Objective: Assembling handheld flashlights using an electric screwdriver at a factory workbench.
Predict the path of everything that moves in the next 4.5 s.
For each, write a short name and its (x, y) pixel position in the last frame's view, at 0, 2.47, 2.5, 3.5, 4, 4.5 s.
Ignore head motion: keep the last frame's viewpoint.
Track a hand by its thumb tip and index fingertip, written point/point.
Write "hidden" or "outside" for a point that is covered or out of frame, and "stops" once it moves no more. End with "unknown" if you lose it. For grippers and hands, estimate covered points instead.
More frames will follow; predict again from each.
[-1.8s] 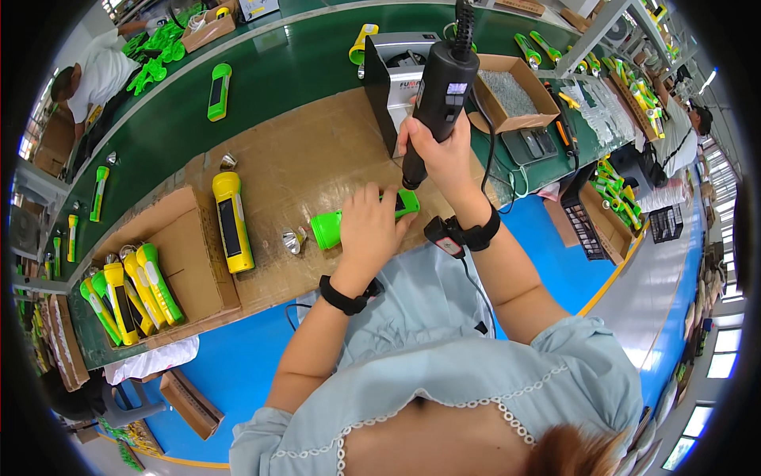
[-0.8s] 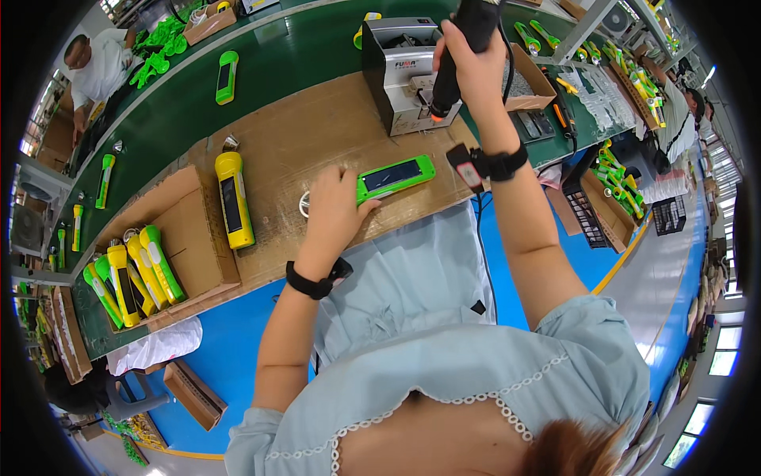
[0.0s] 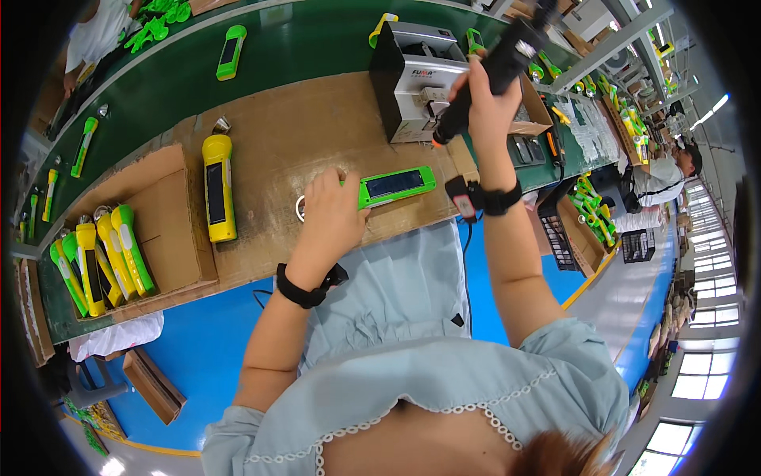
black electric screwdriver: (490, 77) (483, 104) (508, 102) (482, 115) (411, 94) (431, 109)
left hand: (364, 210)/(358, 180) (349, 210)/(346, 178) (350, 211)/(348, 179) (348, 217)/(356, 183) (349, 210)/(353, 178) (341, 220)/(336, 186)
right hand: (476, 61)/(479, 52) (427, 99)/(453, 74) (459, 89)/(479, 66) (443, 112)/(454, 80) (356, 120)/(387, 81) (375, 131)/(396, 79)

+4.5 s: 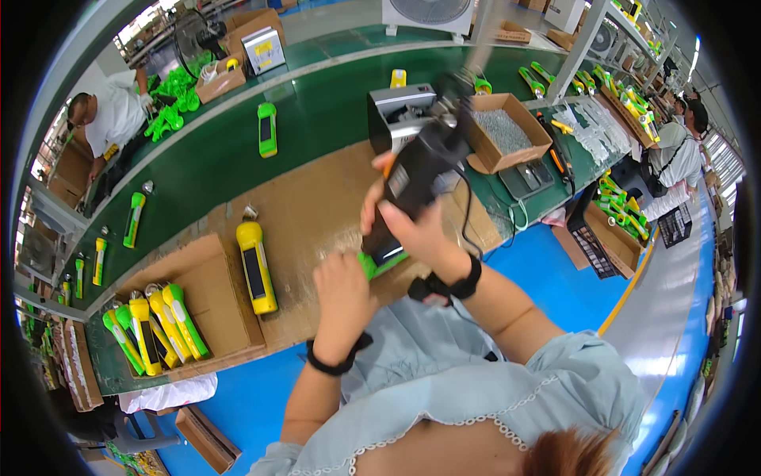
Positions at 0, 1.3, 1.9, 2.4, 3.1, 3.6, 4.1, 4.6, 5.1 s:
black electric screwdriver: (414, 181) (540, 139) (490, 137) (490, 195) (488, 190) (474, 105) (486, 171) (451, 177) (458, 179)
green flashlight: (377, 259) (356, 117) stops
green flashlight: (268, 129) (312, 151) (393, 284) (376, 281) (370, 281) (370, 285) (365, 289) (363, 285) (365, 281)
left hand: (367, 284)/(357, 255) (333, 185)/(323, 173) (404, 281)/(390, 256) (409, 258)/(397, 237) (409, 257)/(397, 238) (412, 263)/(402, 245) (418, 268)/(409, 245) (418, 264)/(406, 242) (419, 262)/(404, 239)
right hand: (370, 213)/(379, 161) (510, 139)/(524, 108) (472, 132)/(469, 106) (466, 206)/(466, 158) (463, 192)/(468, 154) (457, 90)/(467, 88) (464, 165)/(463, 132) (425, 179)/(427, 154) (436, 179)/(439, 152)

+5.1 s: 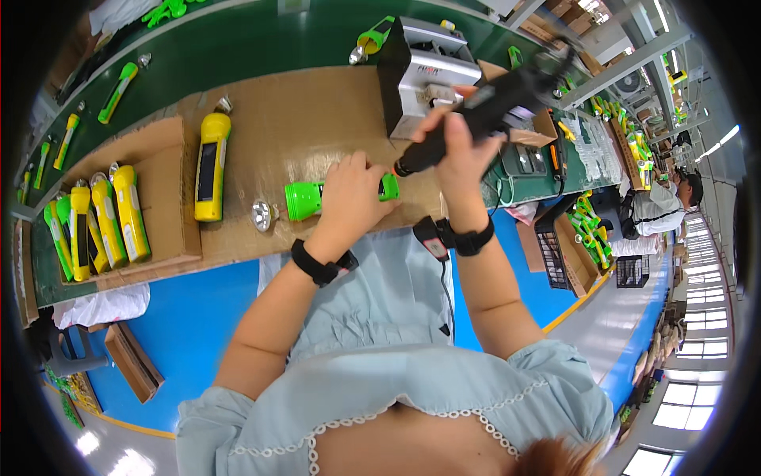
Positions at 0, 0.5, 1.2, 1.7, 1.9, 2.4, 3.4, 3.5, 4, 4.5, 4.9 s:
black electric screwdriver: (476, 119) (514, 59) (454, 142) (442, 147) (431, 148) (408, 144) (495, 60) (496, 81) (417, 88) (438, 92) (426, 111)
left hand: (393, 202)/(384, 173) (356, 204)/(350, 168) (345, 205)/(331, 174) (347, 204)/(335, 173) (346, 203)/(334, 174) (350, 205)/(335, 178) (311, 213)/(318, 174) (314, 214)/(320, 174) (317, 214)/(321, 175) (334, 217)/(328, 176) (335, 226)/(334, 189)
right hand: (454, 110)/(462, 86) (500, 41)/(507, 38) (429, 148)/(437, 87) (428, 143)/(439, 85) (407, 145)/(422, 89) (353, 157)/(377, 105) (484, 41)/(493, 39) (482, 58)/(484, 53) (359, 102)/(397, 78) (399, 94)/(409, 64) (395, 111)/(394, 80)

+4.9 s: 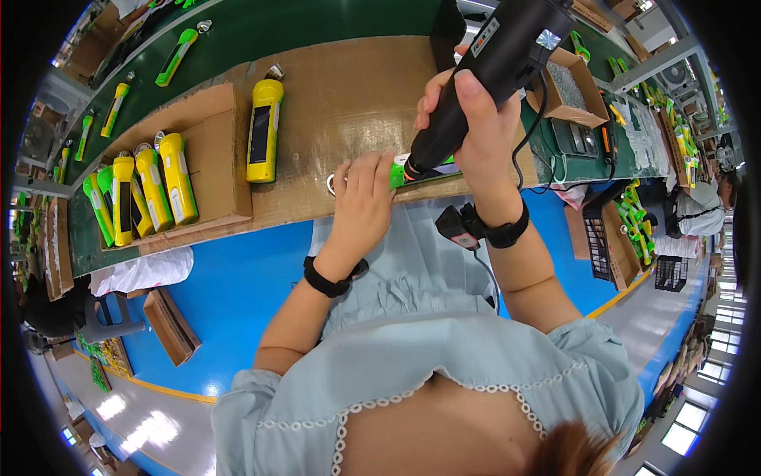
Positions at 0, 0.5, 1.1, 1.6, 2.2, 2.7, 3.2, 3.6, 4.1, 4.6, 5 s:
black electric screwdriver: (487, 77) (487, 86) (494, 88) (494, 78) (491, 81) (493, 66) (470, 65) (427, 64) (506, 62) (564, 108) (595, 67)
green flashlight: (403, 173) (402, 175) (401, 175) (401, 166) (396, 166) (397, 160) (393, 153) (390, 163) (402, 161) (439, 9) (439, 9)
left hand: (390, 192)/(391, 155) (390, 195)/(393, 159) (392, 194)/(392, 159) (399, 186)/(388, 151) (400, 189)/(393, 155) (399, 184)/(393, 154) (398, 175)/(384, 142) (393, 183)/(386, 144) (390, 182)/(377, 154) (397, 42)/(361, 25) (297, 149)/(274, 137)
right hand: (458, 74)/(453, 47) (460, 81)/(454, 51) (474, 82)/(463, 63) (530, 95)/(450, 36) (537, 110)/(457, 48) (474, 76)/(465, 36) (433, 69)/(442, 36) (388, 91)/(398, 60) (477, 62)/(475, 17) (518, 114)/(554, 84) (574, 53)/(589, 44)

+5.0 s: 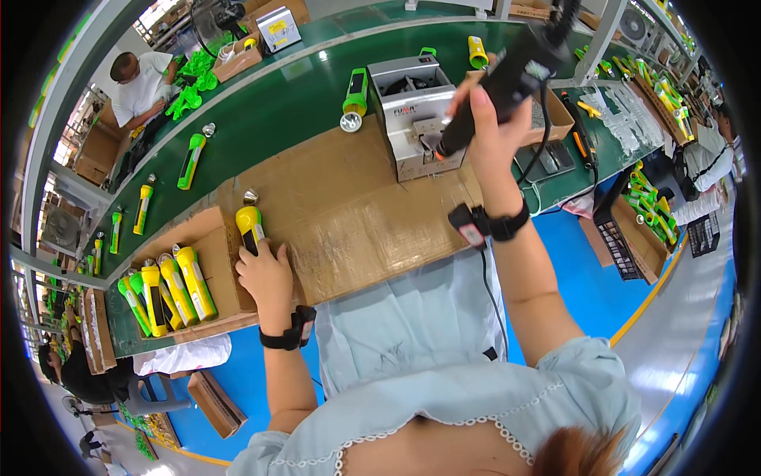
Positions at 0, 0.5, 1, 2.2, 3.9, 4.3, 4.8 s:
black electric screwdriver: (499, 90) (463, 95) (467, 163) (457, 145) (502, 161) (473, 67) (446, 62)
yellow flashlight: (253, 242) (353, 243) (364, 236) (361, 227) (369, 242) stops
left hand: (284, 250)/(264, 242) (379, 258)/(368, 228) (398, 244)/(382, 219) (389, 224)/(379, 213) (418, 243)/(405, 219) (434, 197)/(428, 192) (432, 199)/(431, 195)
right hand: (468, 90)/(488, 67) (434, 87)/(449, 73) (432, 174)/(445, 128) (441, 179)/(422, 118) (500, 175)/(480, 115) (441, 72)/(453, 51) (419, 73)/(428, 54)

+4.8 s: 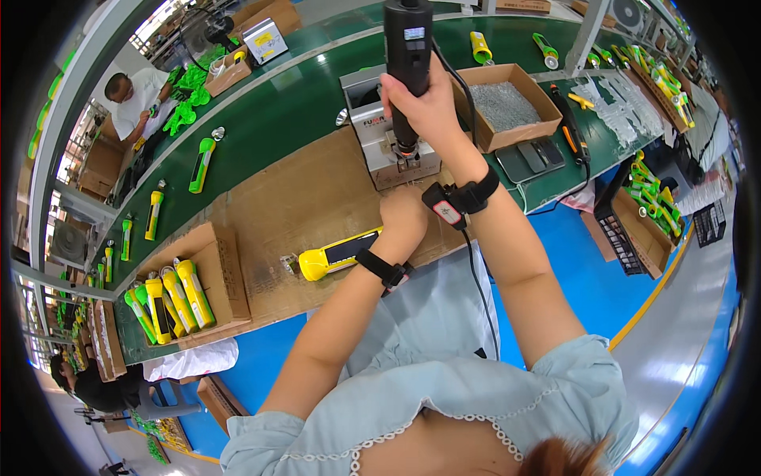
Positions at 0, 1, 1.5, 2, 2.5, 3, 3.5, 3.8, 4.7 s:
black electric screwdriver: (407, 69) (409, 71) (446, 161) (406, 156) (416, 155) (407, 170) (401, 157) (396, 147) (407, 147)
left hand: (416, 204)/(415, 200) (350, 241)/(332, 215) (360, 266)/(345, 242) (359, 265)/(344, 240) (357, 274)/(346, 252) (359, 279)/(349, 259) (356, 273)/(347, 251) (356, 269)/(348, 247) (399, 243)/(385, 221)
right hand: (379, 84)/(389, 62) (378, 86)/(401, 66) (405, 173)/(419, 120) (372, 174)/(388, 140) (364, 174)/(397, 145) (360, 187)/(397, 164) (358, 171)/(386, 152) (353, 168)/(381, 148) (374, 158)/(387, 130)

